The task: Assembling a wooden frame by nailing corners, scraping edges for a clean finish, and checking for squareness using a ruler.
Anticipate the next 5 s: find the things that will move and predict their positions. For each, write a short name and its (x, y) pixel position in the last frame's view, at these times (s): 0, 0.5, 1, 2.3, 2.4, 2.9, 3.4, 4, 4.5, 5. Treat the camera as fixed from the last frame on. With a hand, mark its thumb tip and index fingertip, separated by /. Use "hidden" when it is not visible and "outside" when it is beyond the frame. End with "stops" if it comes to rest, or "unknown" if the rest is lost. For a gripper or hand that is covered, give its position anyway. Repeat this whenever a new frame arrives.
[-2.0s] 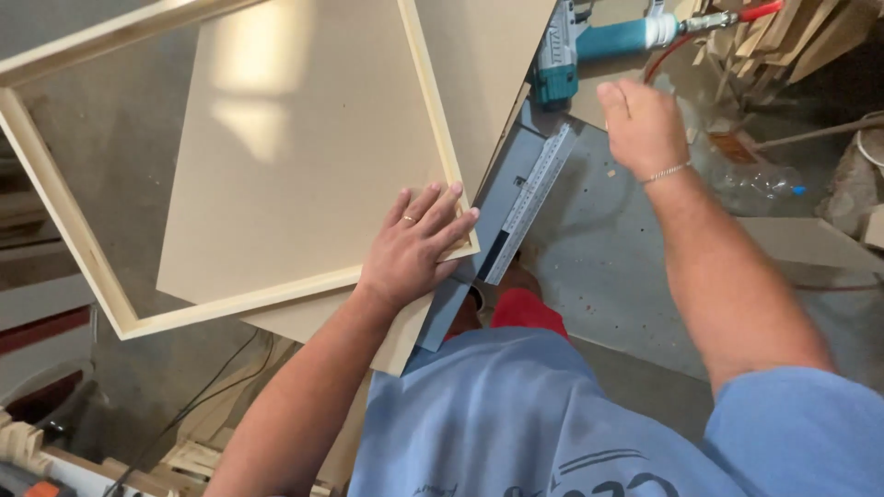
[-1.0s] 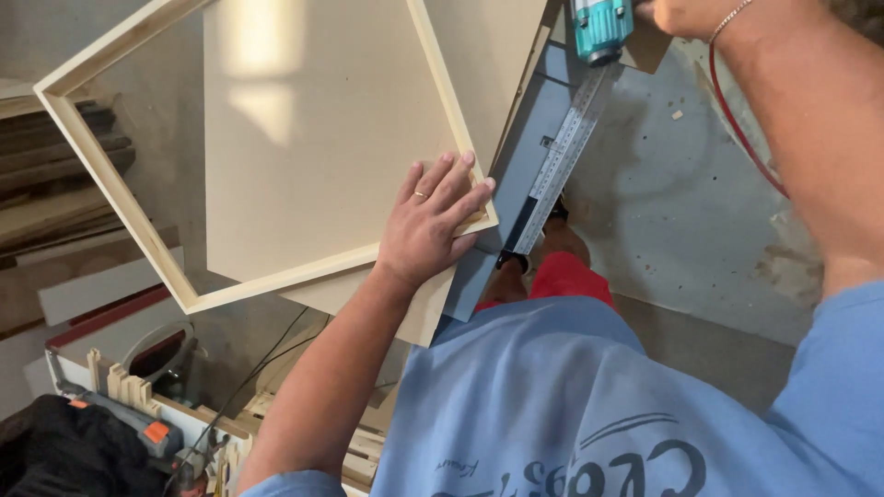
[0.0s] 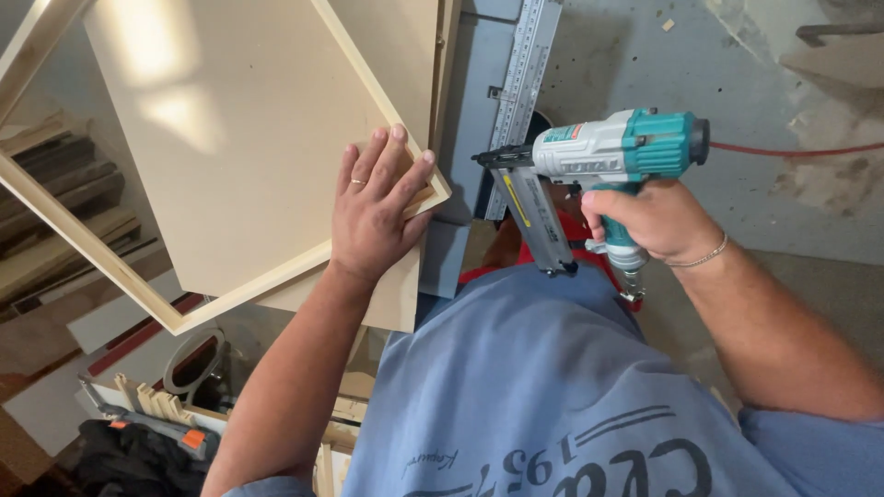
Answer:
light wooden rectangular frame: (214, 141) (209, 144) (204, 147) (218, 132) (220, 125) (231, 123) (227, 125) (169, 144) (186, 136) (201, 140)
teal and silver pneumatic nail gun: (597, 173) (585, 178) (575, 175) (571, 160) (569, 157) (568, 155) (567, 156) outside outside outside
right hand: (581, 195)/(588, 226) (573, 200)/(586, 230) (570, 182)/(584, 228) (571, 168)/(560, 185) (564, 161)/(582, 195) (564, 159)/(584, 194) (561, 160)/(581, 190) (629, 53)/outside unknown

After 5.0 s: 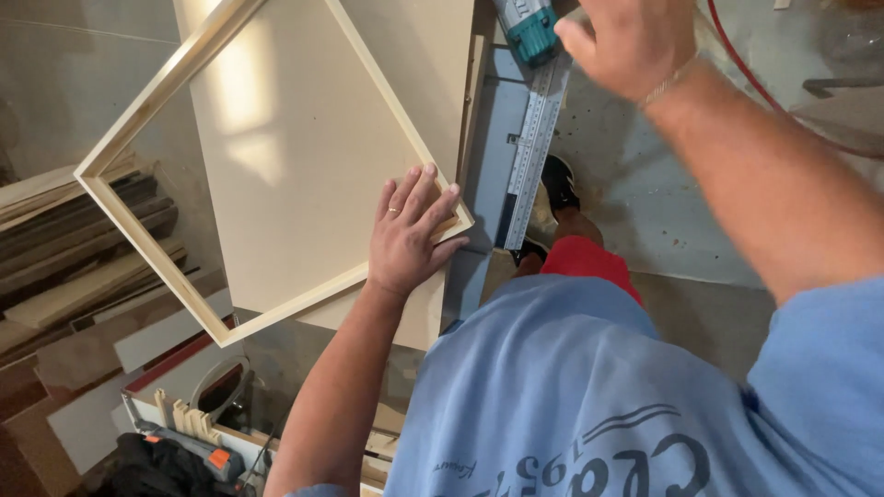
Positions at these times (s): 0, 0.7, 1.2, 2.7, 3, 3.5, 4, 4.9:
light wooden rectangular frame: (271, 168) (271, 189) (281, 193) (231, 206) (231, 210) (262, 203) (292, 219) (295, 226)
left hand: (468, 239)/(458, 187) (470, 237)/(456, 188) (470, 240)/(456, 187) (398, 222)/(389, 200) (383, 218)/(375, 205) (412, 252)/(408, 258) (411, 273)/(419, 280) (418, 274)/(419, 279)
right hand: (581, 13)/outside (494, 188)/(462, 212) (527, 198)/(477, 207) (511, 195)/(543, 219) (513, 179)/(531, 189) (481, 172)/(480, 188) (489, 186)/(464, 230) (510, 187)/(483, 225)

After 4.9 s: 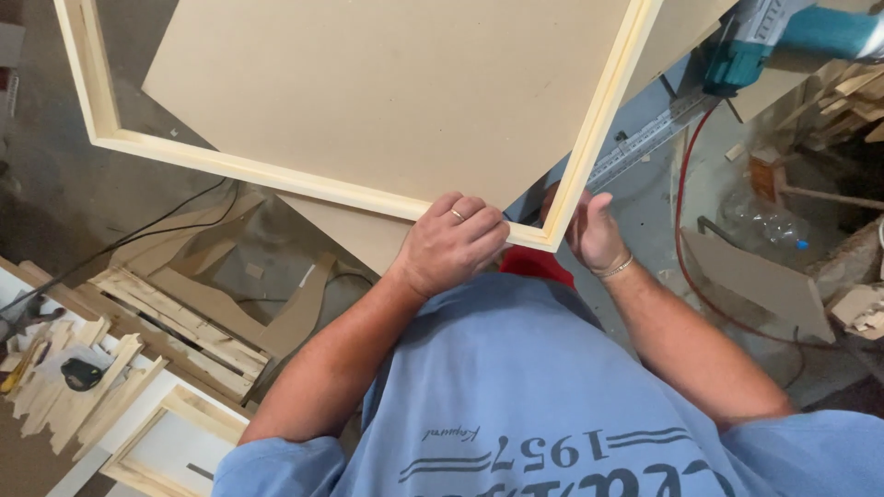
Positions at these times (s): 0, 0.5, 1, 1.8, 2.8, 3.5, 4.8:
light wooden rectangular frame: (352, 62) (362, 37) (380, 39) outside outside outside outside
left hand: (513, 232)/(497, 234) (502, 253)/(481, 248) (420, 226)/(398, 208) (345, 118)/(314, 101) (593, 191)/(591, 182) (574, 187)/(576, 181) (584, 172)/(590, 154)
right hand: (611, 193)/(541, 205) outside/(774, 11) outside (665, 156)/(666, 141) (635, 162)/(637, 149) (620, 161)/(622, 151) (608, 157)/(612, 144)

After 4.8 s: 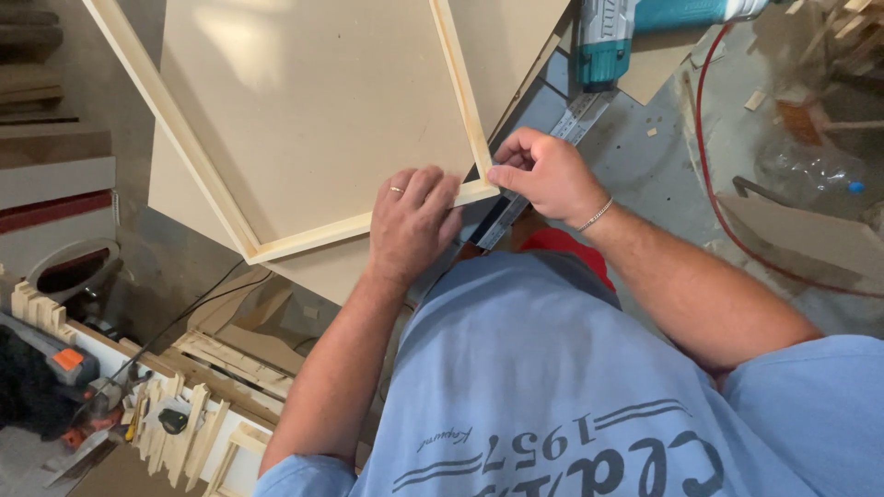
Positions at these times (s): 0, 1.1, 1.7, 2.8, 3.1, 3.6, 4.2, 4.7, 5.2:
light wooden rectangular frame: (297, 58) (291, 49) (364, 55) (313, 88) (299, 92) stops
left hand: (457, 198)/(454, 183) (479, 198)/(497, 143) (482, 196)/(495, 141) (473, 199)/(499, 148) (474, 202)/(498, 149) (482, 199)/(495, 148) stops
right hand: (490, 176)/(497, 162) (496, 193)/(499, 174) (495, 196)/(507, 162) (506, 172)/(493, 183) (512, 177)/(503, 186) (494, 178)/(488, 178) (495, 181)/(491, 181) (499, 184)/(490, 183) (504, 178)/(487, 185)

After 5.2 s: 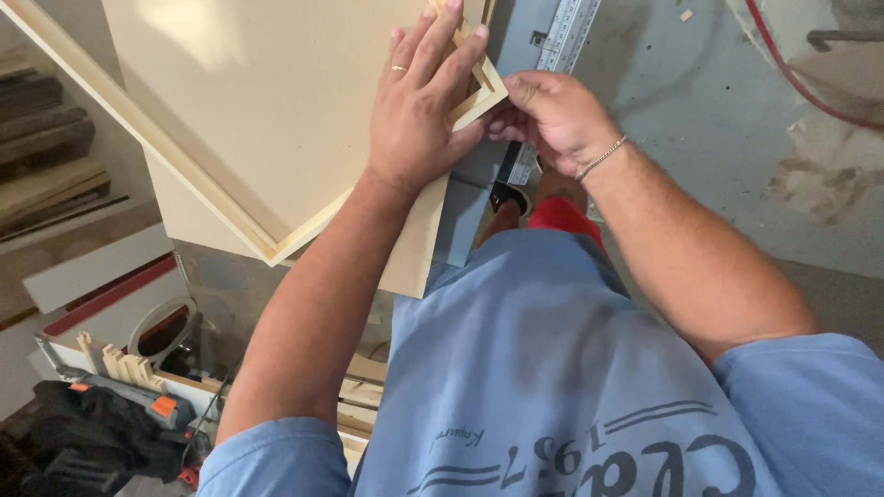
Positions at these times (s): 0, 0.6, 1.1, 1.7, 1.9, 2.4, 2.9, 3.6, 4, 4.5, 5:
light wooden rectangular frame: (228, 44) (226, 41) (224, 28) (207, 2) (199, 3) outside outside outside outside outside outside
teal and silver pneumatic nail gun: hidden hidden hidden hidden hidden outside outside outside outside (710, 4) (664, 44)
right hand: (506, 80)/(489, 98) (504, 81)/(490, 97) (510, 85)/(503, 91) (643, 43)/(645, 115) (666, 63)/(658, 77) (703, 27)/(681, 27) (724, 10)/(746, 50) outside unknown

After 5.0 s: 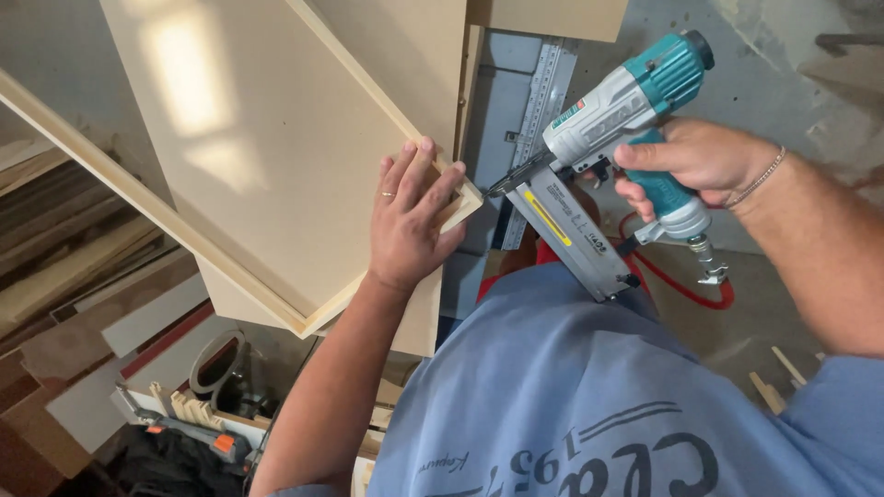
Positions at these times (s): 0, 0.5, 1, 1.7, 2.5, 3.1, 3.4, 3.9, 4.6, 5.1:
light wooden rectangular frame: (207, 131) (216, 137) (222, 139) (220, 125) (218, 118) (187, 117) (192, 129) (224, 154) (236, 155) (248, 193)
teal and silver pneumatic nail gun: (617, 152) (608, 153) (600, 151) (595, 147) (588, 145) (656, 1) outside outside stops
left hand: (458, 214)/(461, 169) (454, 216)/(460, 170) (456, 214)/(460, 171) (460, 214)/(459, 172) (460, 215)/(456, 170) (458, 218)/(456, 171) (461, 219)/(456, 169) (476, 220)/(442, 163) (495, 247)/(446, 187) (472, 314)/(448, 312)
right hand: (615, 158)/(600, 175) (609, 155)/(592, 174) (602, 155)/(580, 180) (596, 153)/(574, 174) (590, 149)/(581, 181) (654, 70)/outside outside (526, 68)/(532, 51) (485, 155)/(493, 161) (498, 250)/(515, 253)

